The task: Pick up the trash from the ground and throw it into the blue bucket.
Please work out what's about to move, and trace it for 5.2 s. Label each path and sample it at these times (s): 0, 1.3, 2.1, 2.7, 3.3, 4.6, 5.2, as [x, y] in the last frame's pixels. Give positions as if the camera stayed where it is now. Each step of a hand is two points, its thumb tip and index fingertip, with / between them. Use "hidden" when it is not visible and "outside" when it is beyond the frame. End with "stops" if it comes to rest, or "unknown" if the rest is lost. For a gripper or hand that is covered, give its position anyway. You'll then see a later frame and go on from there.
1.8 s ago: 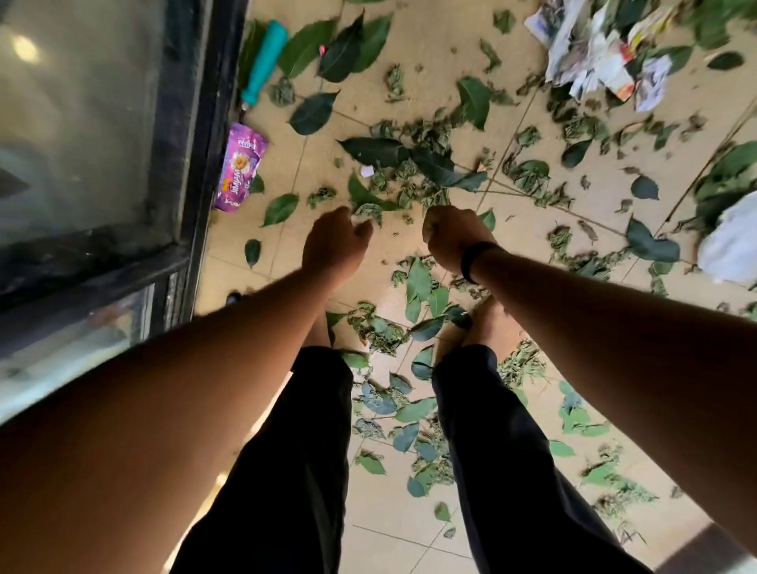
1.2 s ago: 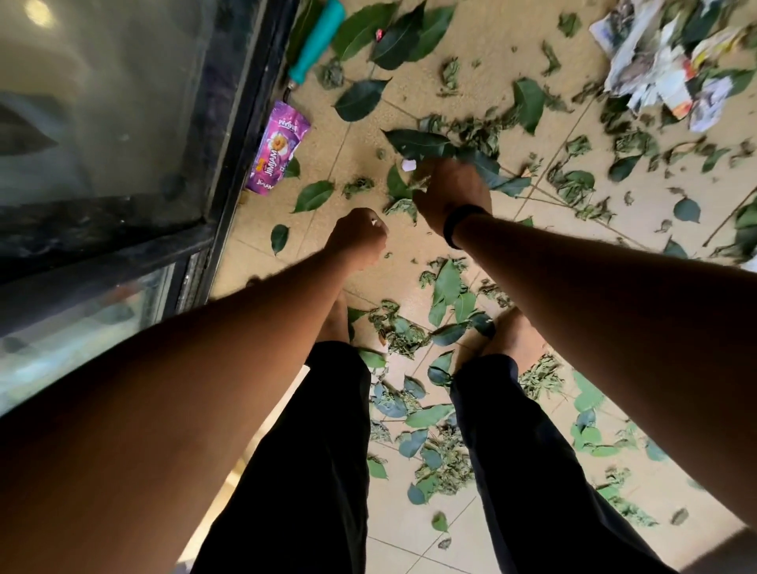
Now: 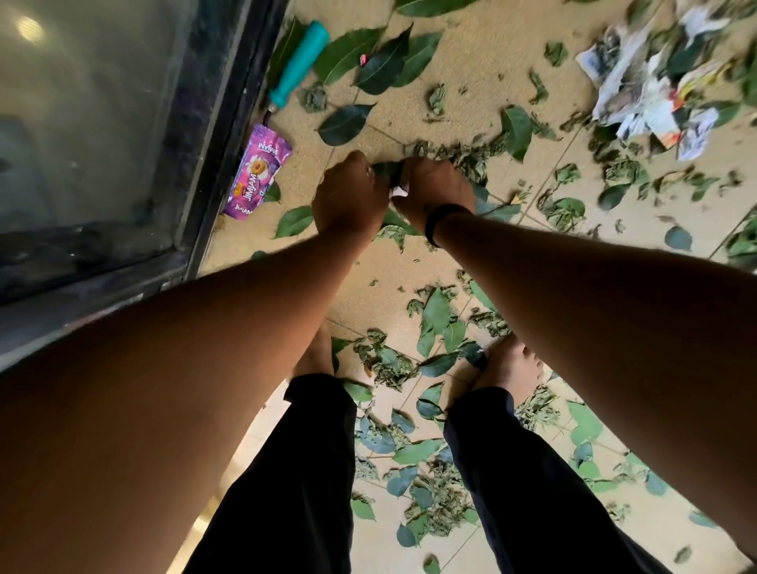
bunch of white paper scraps: hidden hidden hidden [358, 59] [366, 93] hidden hidden
left hand: [378, 170]/[366, 173] [355, 60]/[359, 40] [374, 80]/[376, 52] [375, 71]/[358, 61] [383, 101]/[379, 95] unknown
right hand: [402, 189]/[406, 174] [480, 187]/[471, 197] [471, 206]/[457, 213] [499, 220]/[487, 227] [515, 230]/[507, 224] unknown

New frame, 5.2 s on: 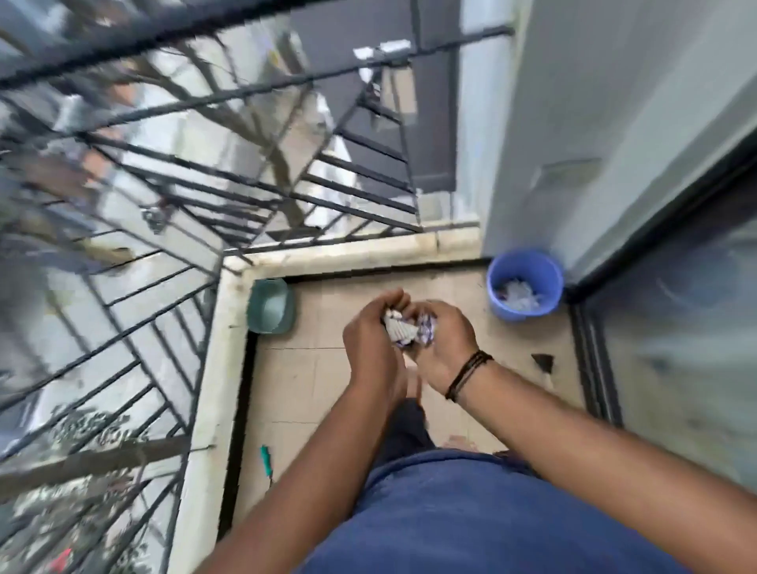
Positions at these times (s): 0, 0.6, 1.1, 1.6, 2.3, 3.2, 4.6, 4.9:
left hand: [399, 305]/[408, 298] [513, 260]/[526, 270] [516, 283]/[516, 303] [543, 375]/[530, 391] outside outside outside unknown
right hand: [405, 318]/[406, 315] [569, 305]/[543, 287] [599, 412]/[560, 381] outside outside outside outside unknown

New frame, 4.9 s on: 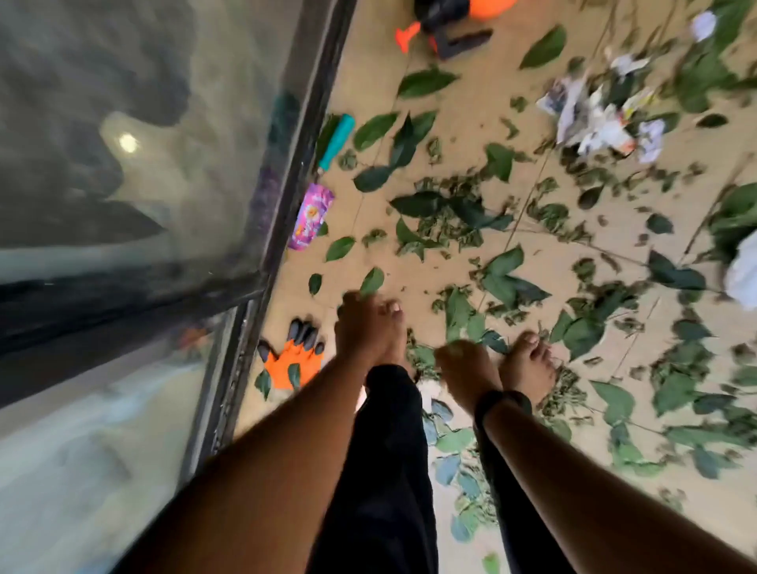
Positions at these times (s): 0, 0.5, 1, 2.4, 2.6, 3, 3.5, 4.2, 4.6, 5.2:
flat purple snack wrapper: [311, 215] [388, 236] [482, 261] [735, 488] hidden hidden hidden hidden hidden hidden
white tissue sheet: [744, 272] [744, 272] [744, 272] outside hidden hidden hidden hidden hidden hidden

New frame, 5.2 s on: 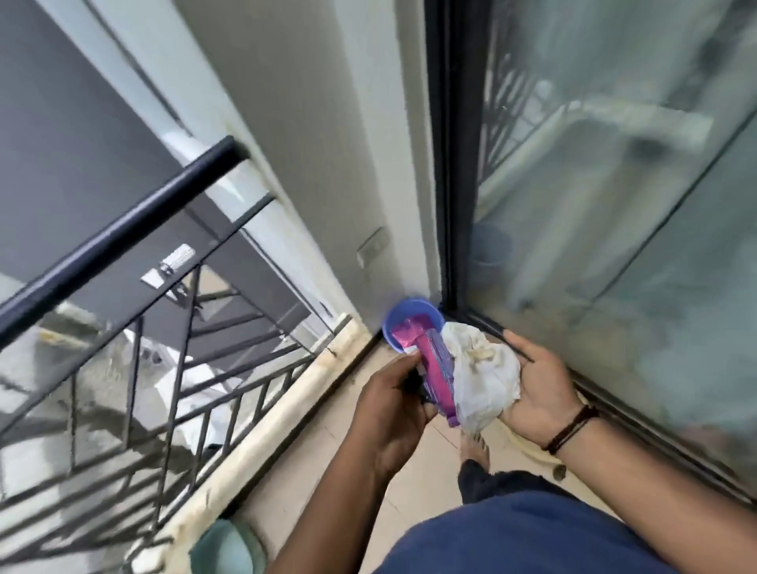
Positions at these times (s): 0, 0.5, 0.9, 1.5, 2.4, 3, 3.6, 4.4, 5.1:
flat purple snack wrapper: [431, 367] [444, 342] [426, 347] [428, 321] hidden hidden hidden hidden hidden
white tissue sheet: [480, 374] [471, 367] [443, 359] [422, 315] hidden hidden hidden hidden hidden
left hand: [426, 356]/[446, 351] [444, 353]/[455, 350] [429, 359]/[440, 355] [410, 339]/[411, 340] [551, 361]/[564, 375] outside outside unknown
right hand: [498, 331]/[454, 332] [488, 347]/[471, 349] [451, 352]/[446, 354] [460, 342]/[452, 346] outside outside outside unknown

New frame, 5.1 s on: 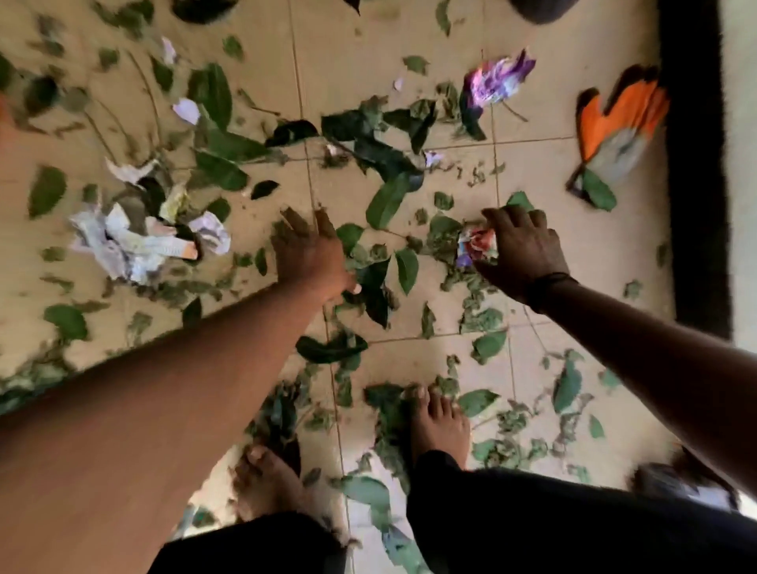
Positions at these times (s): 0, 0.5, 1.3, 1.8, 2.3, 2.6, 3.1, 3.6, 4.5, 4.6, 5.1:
crumpled red, white and purple wrapper: [477, 245] [464, 231] [455, 164] [445, 173] [445, 174] [444, 175] hidden hidden [445, 178] [448, 178] [383, 195]
small white paper scrap: [433, 159] [433, 159] [433, 159] [430, 148] [434, 146] hidden hidden hidden hidden hidden [381, 165]
tiny round paper scrap: [397, 84] [397, 84] [397, 84] [397, 84] [397, 84] [397, 84] [397, 84] [351, 112] [238, 178] [200, 182] [163, 202]
left hand: [356, 291]/[313, 213] [345, 283]/[312, 195] [344, 281]/[309, 194] [339, 263]/[310, 179] [335, 133]/[329, 129] [337, 157]/[320, 139] [328, 142]/[332, 131] [396, 79]/[403, 85] [237, 182]/[250, 179] [211, 186]/[215, 182] [197, 179]/[187, 196]
right hand: [476, 262]/[488, 221] [463, 234]/[465, 215] [442, 141]/[441, 146] [426, 152]/[427, 150] [433, 147]/[432, 143] [434, 146]/[434, 140] [431, 148]/[432, 142] [432, 146]/[433, 142] [431, 149]/[433, 141] [435, 150]/[436, 143] [367, 171]/[375, 173]

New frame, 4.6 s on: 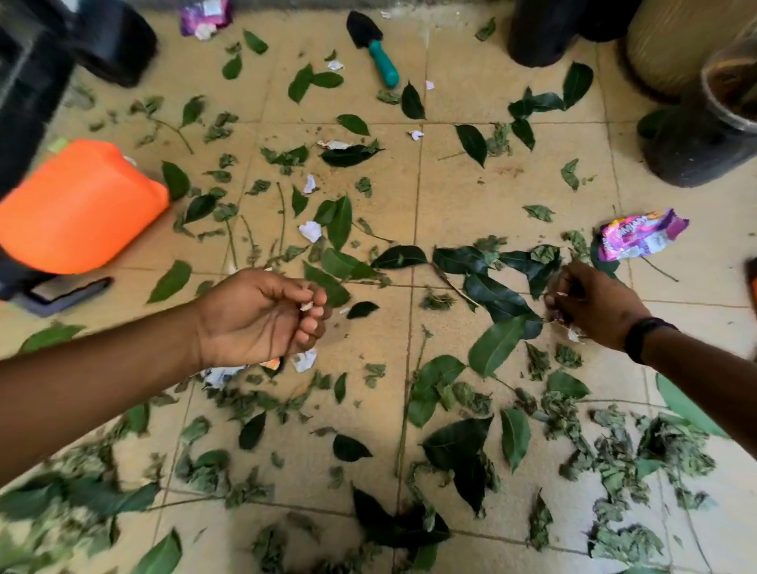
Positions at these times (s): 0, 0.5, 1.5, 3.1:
crumpled red, white and purple wrapper: [570, 329] [492, 340] [440, 461] [427, 479]
small white paper scrap: hidden [493, 308] [406, 416] hidden
tiny round paper scrap: [306, 305] [261, 313] hidden hidden
crumpled newspaper piece: [227, 374] [227, 374] [227, 374] [221, 355]
left hand: [316, 311]/[322, 307] [300, 295]/[285, 311] [343, 310]/[333, 316] [229, 324]/[217, 328]
right hand: [556, 296]/[558, 289] [480, 311]/[490, 315] [393, 432]/[411, 428] [376, 451]/[382, 487]

